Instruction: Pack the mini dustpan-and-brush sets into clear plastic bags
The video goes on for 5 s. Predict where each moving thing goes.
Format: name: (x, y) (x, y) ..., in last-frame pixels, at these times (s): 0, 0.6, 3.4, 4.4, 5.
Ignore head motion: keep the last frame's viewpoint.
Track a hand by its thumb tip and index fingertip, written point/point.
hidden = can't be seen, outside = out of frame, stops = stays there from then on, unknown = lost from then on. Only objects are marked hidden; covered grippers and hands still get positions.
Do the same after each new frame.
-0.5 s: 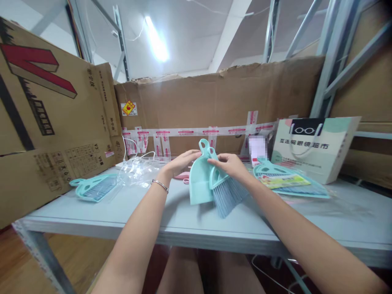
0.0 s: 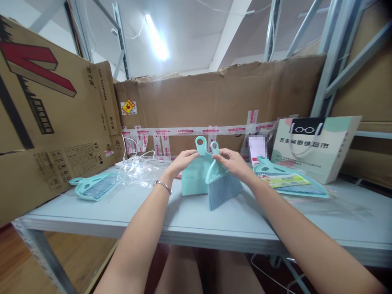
mint green mini dustpan: (197, 174) (214, 175) (195, 156) (194, 156) (187, 156)
mint green mini brush with blue-grey bristles: (220, 180) (215, 175) (194, 154) (193, 154) (186, 155)
yellow-green paper label card: hidden hidden (230, 170) (224, 150) (229, 146)
left hand: (202, 154)/(205, 154) (215, 162)/(217, 157) (183, 143)/(182, 144) (182, 144)/(181, 144) (178, 146)/(177, 145)
right hand: (212, 155)/(213, 157) (214, 150)/(220, 145) (228, 173)/(232, 170) (228, 155)/(226, 156) (234, 142)/(233, 148)

